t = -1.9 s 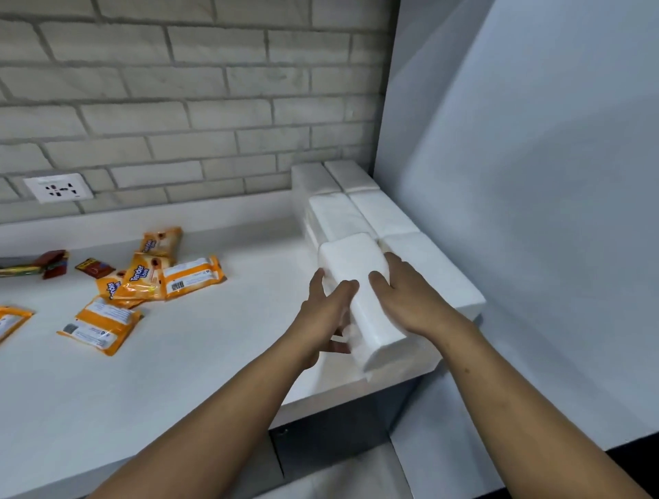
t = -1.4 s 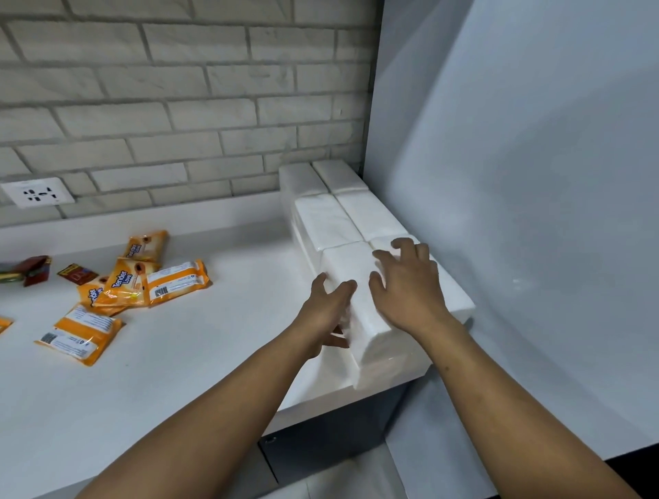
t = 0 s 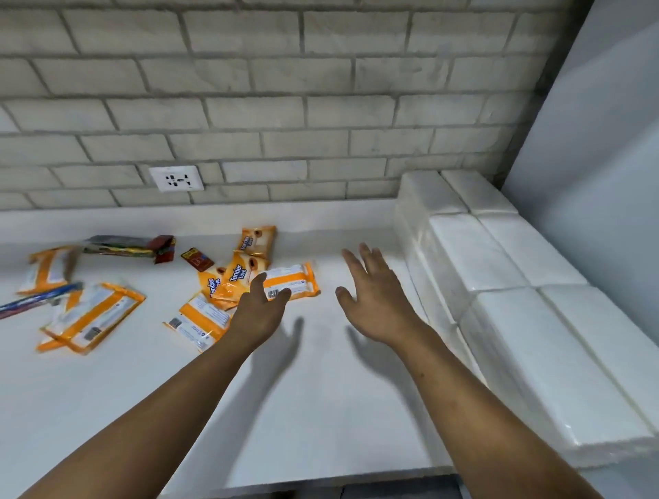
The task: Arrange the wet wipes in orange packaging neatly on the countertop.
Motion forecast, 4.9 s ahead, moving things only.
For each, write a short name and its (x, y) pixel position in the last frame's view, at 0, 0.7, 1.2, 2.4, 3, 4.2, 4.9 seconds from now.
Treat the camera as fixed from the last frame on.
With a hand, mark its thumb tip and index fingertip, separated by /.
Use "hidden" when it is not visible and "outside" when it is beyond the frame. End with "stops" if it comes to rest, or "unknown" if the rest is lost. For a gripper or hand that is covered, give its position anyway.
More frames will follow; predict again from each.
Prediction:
orange wet wipes pack: (289, 282) (287, 280) (309, 271) (328, 240) stops
orange wet wipes pack: (255, 242) (255, 242) (255, 242) (255, 242) (255, 242) (280, 234) (279, 235)
orange wet wipes pack: (240, 276) (240, 276) (240, 276) (240, 276) (240, 276) (240, 276) (254, 300)
left hand: (286, 285)/(264, 272) (265, 302)/(264, 291) (282, 259)/(283, 259) (329, 259)/(323, 242) (313, 242)/(305, 228) (273, 253)/(272, 238) (243, 275)/(237, 265)
right hand: (340, 285)/(348, 247) (316, 294)/(310, 278) (329, 253)/(331, 252) (335, 255)/(332, 238) (333, 245)/(329, 225) (295, 256)/(290, 235) (259, 283)/(257, 262)

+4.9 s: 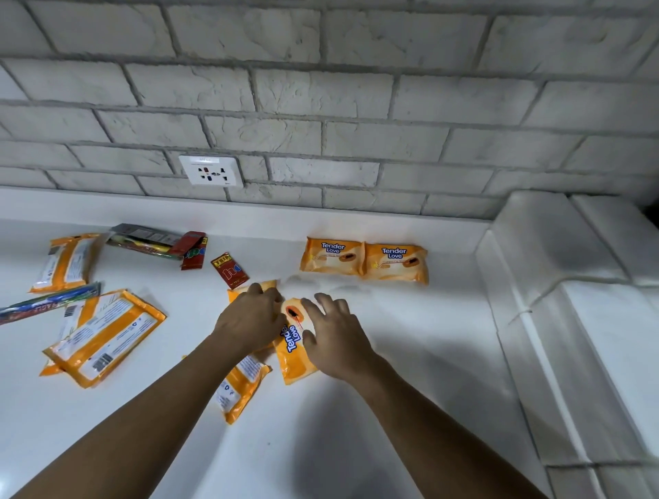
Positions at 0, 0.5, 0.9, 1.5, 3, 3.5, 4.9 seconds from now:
orange wet wipes pack: (295, 342) (300, 345) (355, 324) (394, 306) stops
orange wet wipes pack: (247, 298) (247, 298) (247, 298) (247, 298) (277, 314) (318, 303) (321, 296)
orange wet wipes pack: (239, 384) (239, 384) (239, 384) (239, 384) (239, 384) (239, 384) (213, 391)
left hand: (285, 313)/(278, 295) (296, 340)/(288, 327) (345, 370)/(340, 348) (382, 351)/(376, 320) (278, 342)/(267, 326) (309, 323)/(300, 302) (219, 346)/(204, 348)
right hand: (304, 331)/(304, 299) (315, 356)/(312, 329) (364, 353)/(367, 333) (398, 341)/(403, 309) (308, 337)/(287, 308) (330, 336)/(323, 307) (223, 388)/(246, 359)

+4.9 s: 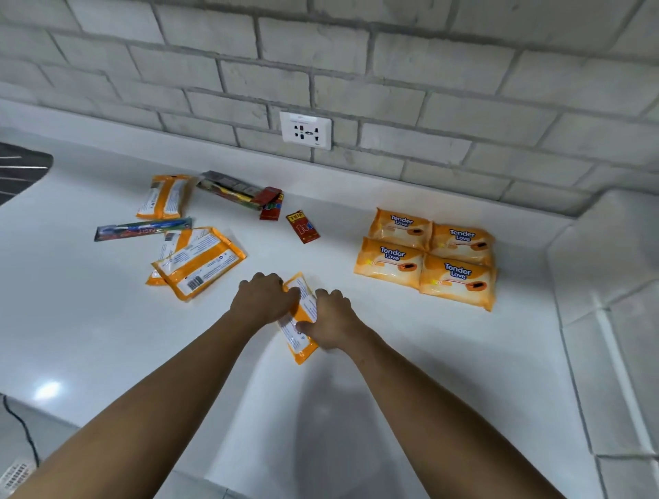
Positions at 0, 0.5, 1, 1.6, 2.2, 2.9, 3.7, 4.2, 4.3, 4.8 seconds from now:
orange wet wipes pack: (299, 318) (339, 270) (423, 241) (467, 237) (462, 239) (470, 239) stops
orange wet wipes pack: (199, 262) (199, 262) (199, 262) (199, 262) (199, 262) (199, 262) (209, 260) (212, 251) (207, 243) (258, 230)
left hand: (296, 287)/(279, 287) (334, 248)/(330, 253) (414, 231)/(401, 213) (462, 245)/(443, 209) (454, 244)/(447, 230) (379, 241)/(360, 206) (173, 268)/(159, 241) (168, 243)/(177, 234) (169, 223)/(179, 219) (226, 231)/(213, 212)
right hand: (297, 323)/(316, 303) (357, 286)/(346, 264) (452, 252)/(443, 242) (489, 246)/(493, 234) (486, 246)/(491, 232) (423, 226)/(434, 199) (195, 276)/(217, 238) (186, 274)/(205, 240) (189, 253)/(204, 236) (258, 229)/(253, 222)

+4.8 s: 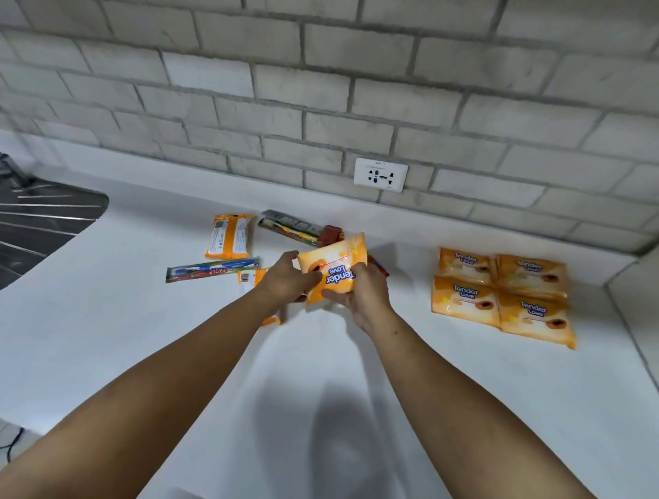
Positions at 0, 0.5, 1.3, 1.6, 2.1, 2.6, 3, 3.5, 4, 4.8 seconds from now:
orange wet wipes pack: (334, 270) (418, 281) (470, 260) (464, 261) (467, 264) stops
orange wet wipes pack: (257, 290) (257, 290) (257, 290) (257, 290) (257, 290) (257, 290) (257, 290) (259, 297) (281, 285) (437, 287)
left hand: (321, 273)/(298, 254) (417, 262)/(407, 274) (474, 265)/(454, 239) (464, 266)/(447, 235) (470, 269)/(446, 249) (398, 257)/(370, 236) (283, 274)/(258, 254) (250, 290)/(245, 280) (275, 282)/(281, 279) (426, 285)/(415, 278)
right hand: (352, 271)/(344, 264) (433, 258)/(430, 257) (503, 262)/(507, 254) (487, 273)/(489, 259) (489, 278)/(491, 268) (433, 272)/(437, 253) (319, 280)/(329, 261) (262, 297)/(272, 290) (278, 314)/(286, 276) (450, 281)/(450, 280)

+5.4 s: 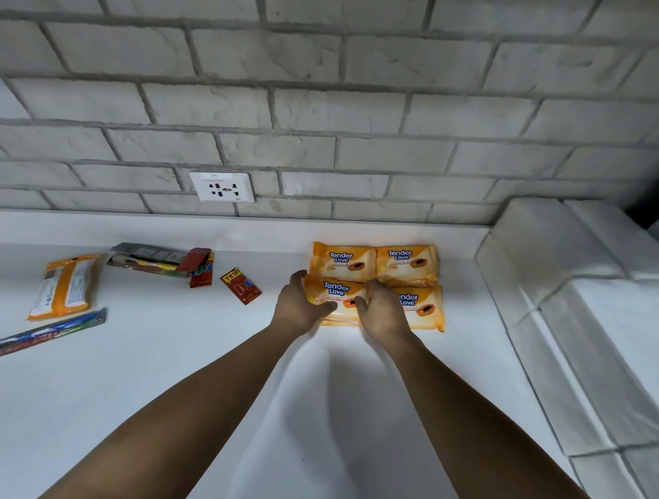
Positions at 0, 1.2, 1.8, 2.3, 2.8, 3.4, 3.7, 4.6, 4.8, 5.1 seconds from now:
orange wet wipes pack: (65, 286) (65, 286) (64, 283) (62, 268) (100, 256) (276, 276) (356, 289) (405, 298) stops
left hand: (336, 305)/(307, 276) (108, 280)/(105, 286) (38, 286)/(26, 276) (23, 262)/(42, 260) (56, 251)/(73, 255) (257, 275)/(241, 268) (339, 304)/(326, 282) (403, 323)/(386, 295) (399, 314)/(384, 291) (396, 316)/(376, 279)
right hand: (355, 296)/(362, 287) (158, 281)/(171, 261) (52, 298)/(69, 271) (56, 273)/(61, 263) (100, 250)/(96, 265) (310, 272)/(307, 275) (392, 286)/(389, 281) (434, 297)/(438, 296) (433, 296)/(441, 296) (430, 288)/(440, 281)

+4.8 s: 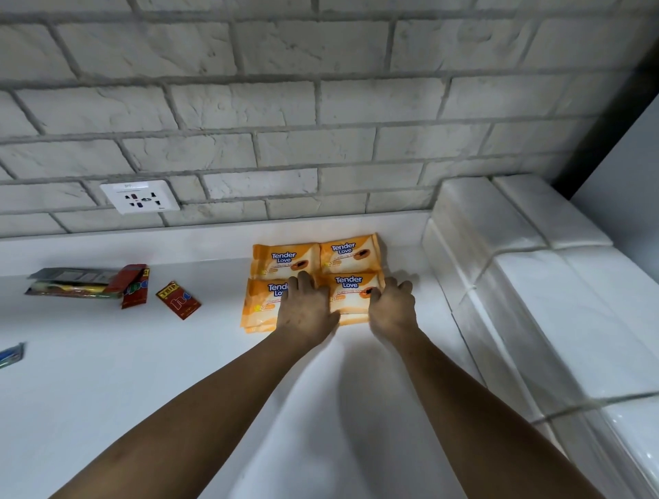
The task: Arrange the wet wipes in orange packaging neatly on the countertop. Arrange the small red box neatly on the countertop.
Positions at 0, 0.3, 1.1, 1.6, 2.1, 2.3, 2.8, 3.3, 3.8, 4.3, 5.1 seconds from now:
small flat red box: (178, 299) (178, 299) (174, 301) (190, 293) (197, 270) (198, 267) (192, 265) stops
small flat red box: (126, 278) (126, 278) (126, 278) (126, 278) (126, 278) (126, 278) (127, 276) (127, 273) (181, 299) (196, 288) (192, 280)
left hand: (341, 310)/(326, 288) (336, 312)/(315, 277) (153, 323)/(151, 295) (163, 312)/(177, 292) (185, 302)/(186, 274) (184, 295)/(185, 269) (153, 283)/(149, 261) (111, 273)/(117, 267) (163, 303)/(160, 301) (183, 315)/(182, 286) (139, 304)/(139, 291)
right hand: (377, 287)/(386, 286) (370, 280)/(380, 271) (180, 325)/(182, 294) (181, 319)/(194, 294) (195, 292)/(212, 272) (196, 286)/(215, 265) (176, 291)/(192, 264) (163, 305)/(178, 274) (185, 319)/(190, 304) (189, 311)/(204, 288) (176, 307)/(189, 280)

